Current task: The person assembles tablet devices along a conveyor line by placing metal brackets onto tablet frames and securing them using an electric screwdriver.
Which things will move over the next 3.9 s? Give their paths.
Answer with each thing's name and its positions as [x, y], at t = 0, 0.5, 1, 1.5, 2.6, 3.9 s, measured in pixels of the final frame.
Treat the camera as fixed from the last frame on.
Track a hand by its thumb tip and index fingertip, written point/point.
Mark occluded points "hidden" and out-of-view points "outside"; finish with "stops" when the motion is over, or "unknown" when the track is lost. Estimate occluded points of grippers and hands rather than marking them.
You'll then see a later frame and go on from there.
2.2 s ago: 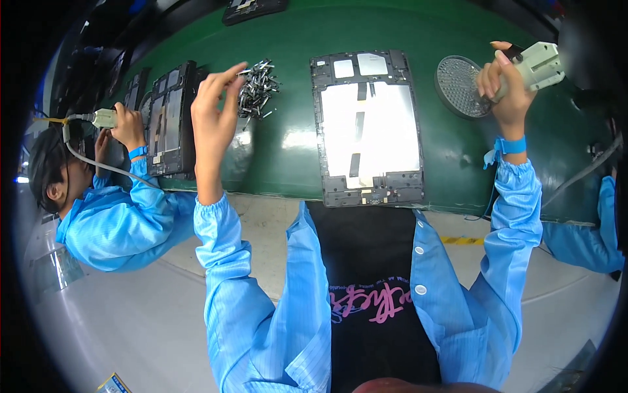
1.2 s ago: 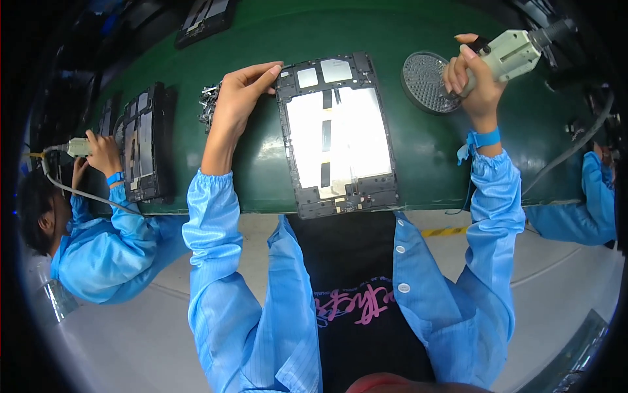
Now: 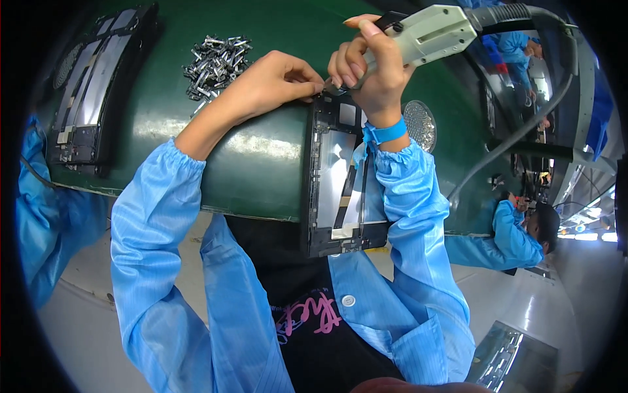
pale green electric screwdriver: [422, 39] [416, 45] [392, 56] [380, 64] [506, 99] [540, 152]
black tablet frame with silver panel: [345, 175] [346, 174] [344, 174] [348, 174] [390, 28] outside
left hand: [320, 90]/[320, 88] [320, 86]/[321, 85] [321, 87]/[318, 91] [315, 84]/[315, 86] [336, 63]/[350, 42] [384, 153]/[407, 129]
right hand: [372, 27]/[345, 24] [364, 25]/[347, 23] [340, 19]/[332, 24] [349, 17]/[349, 31] [486, 80]/[477, 78] [541, 129]/[535, 123]

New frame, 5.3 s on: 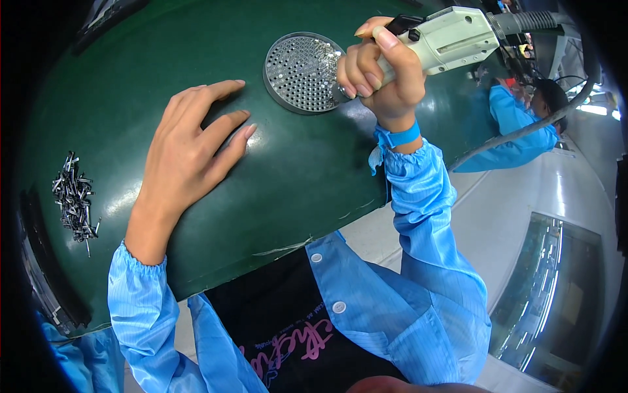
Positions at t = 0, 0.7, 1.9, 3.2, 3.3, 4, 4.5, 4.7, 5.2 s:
pale green electric screwdriver: [442, 42] [433, 38] [453, 14] [398, 18] [384, 13] [433, 28] stops
black tablet frame with silver panel: hidden hidden hidden outside outside [198, 173] [204, 174] stops
small metal bracket: hidden hidden hidden hidden hidden [97, 241] [100, 228] [90, 229] [72, 229]
left hand: [245, 131]/[238, 114] [244, 131]/[239, 117] [301, 124]/[272, 30] outside outside [207, 235]/[156, 200] [100, 237]/[89, 224] [99, 231]/[88, 219] [70, 219]/[63, 217]
right hand: [389, 35]/[352, 30] [380, 29]/[340, 15] [397, 5]/outside [362, 12]/outside [353, 14]/[347, 4] [386, 14]/outside [381, 18]/outside [382, 20]/outside unknown

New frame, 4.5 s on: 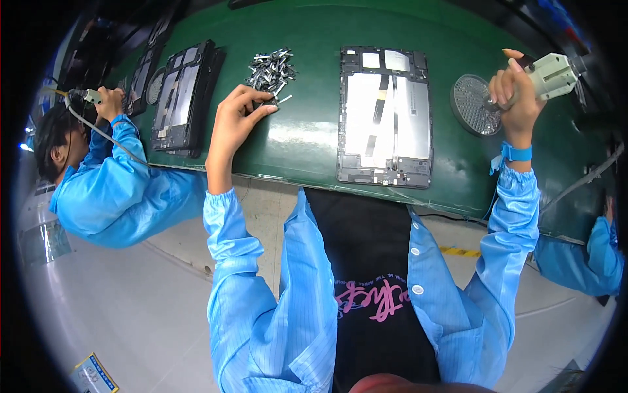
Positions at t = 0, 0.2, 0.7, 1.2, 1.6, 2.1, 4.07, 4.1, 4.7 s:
pale green electric screwdriver: [545, 79] [544, 79] [544, 78] [544, 76] [544, 79] [541, 65] outside outside [367, 23]
black tablet frame with silver panel: [386, 115] [386, 115] [386, 115] [386, 115] [386, 115] [391, 127] [384, 133] stops
small metal bracket: [284, 99] [276, 94] [264, 81] [344, 43] [353, 45] [357, 58] [357, 68] stops
left hand: [273, 109]/[271, 95] [276, 104]/[274, 91] [262, 79]/[258, 74] [338, 45]/[336, 40] [346, 47]/[344, 41] [351, 63]/[351, 59] [355, 70]/[359, 66] [355, 69]/[359, 66] [354, 70]/[353, 72]

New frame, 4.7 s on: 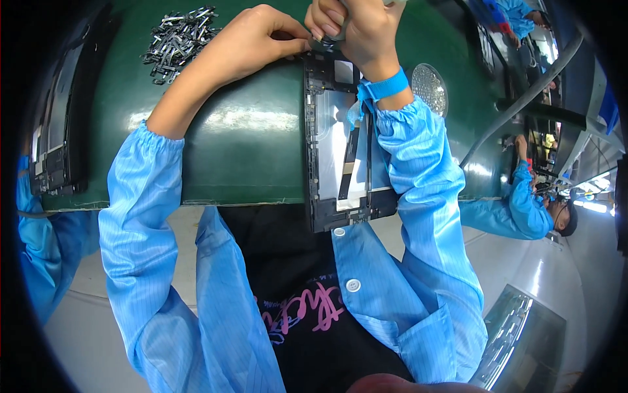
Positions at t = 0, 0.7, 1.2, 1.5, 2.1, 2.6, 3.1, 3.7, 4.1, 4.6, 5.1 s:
pale green electric screwdriver: [378, 5] outside outside outside outside [482, 62] [506, 88] [490, 84] [487, 89] [479, 82] [487, 83]
black tablet frame with silver panel: [348, 140] [340, 149] [325, 148] [319, 147] [334, 144] outside outside outside stops
left hand: [306, 46]/[300, 48] [287, 48]/[281, 49] [279, 39]/[273, 40] [278, 37]/[272, 38] [325, 213]/[335, 160] [310, 19]/outside outside [339, 32]/[342, 22] unknown
right hand: outside outside outside outside outside [507, 28]/[500, 33] [483, 68]/[474, 64] [469, 67]/[462, 64] [471, 67]/[465, 67] [461, 64]/[452, 61] [472, 68]/[457, 62]

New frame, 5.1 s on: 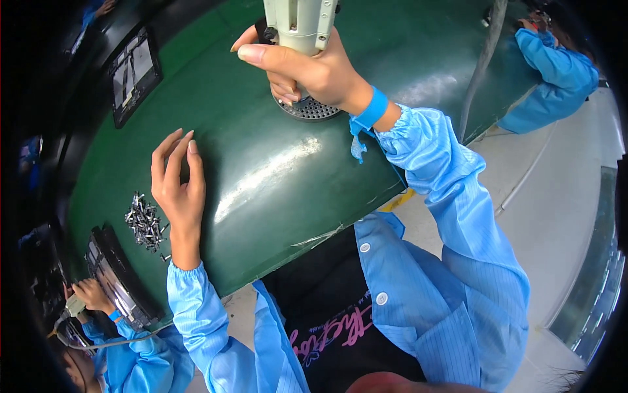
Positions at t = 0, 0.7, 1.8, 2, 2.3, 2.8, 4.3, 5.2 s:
pale green electric screwdriver: [299, 25] [270, 32] [338, 5] [332, 6] [338, 2] [344, 12] [334, 9] [130, 106]
black tablet frame with silver panel: hidden outside [248, 178] [252, 178] [252, 178] [252, 178] [279, 185] [272, 193]
small metal bracket: hidden hidden [170, 260] [170, 260] [168, 255] [154, 155] [201, 146] [204, 150]
left hand: [192, 146]/[191, 136] outside [232, 233]/[211, 229] [162, 263]/[155, 262] [163, 252]/[156, 249] [151, 156]/[152, 146] [196, 158]/[200, 151] [193, 159]/[199, 149]
right hand: [245, 57]/[246, 63] [222, 69]/[220, 65] [292, 22]/[279, 26] [285, 27]/[272, 31] [292, 22]/[275, 27] [290, 36]/[282, 36] [288, 31]/[275, 37] [130, 125]/[130, 143]

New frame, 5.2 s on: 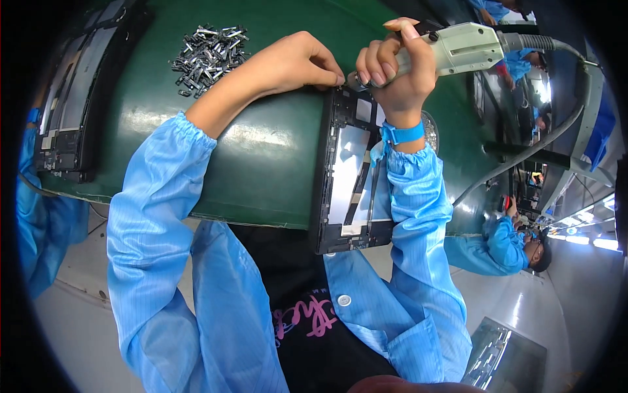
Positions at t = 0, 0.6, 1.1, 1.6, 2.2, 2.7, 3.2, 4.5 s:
pale green electric screwdriver: [454, 51] [452, 52] [447, 48] [441, 44] [460, 77] [505, 134] [490, 136] [487, 136]
black tablet frame with silver panel: [357, 169] [356, 170] [356, 171] [357, 174] [371, 165] [399, 35] [407, 6] [393, 12]
left hand: [340, 82]/[340, 80] [339, 83]/[341, 80] [344, 81]/[341, 81] [340, 73]/[336, 74] [327, 237]/[351, 194] [352, 58]/[363, 31] [372, 23]/[378, 1] [355, 101]/[360, 90]

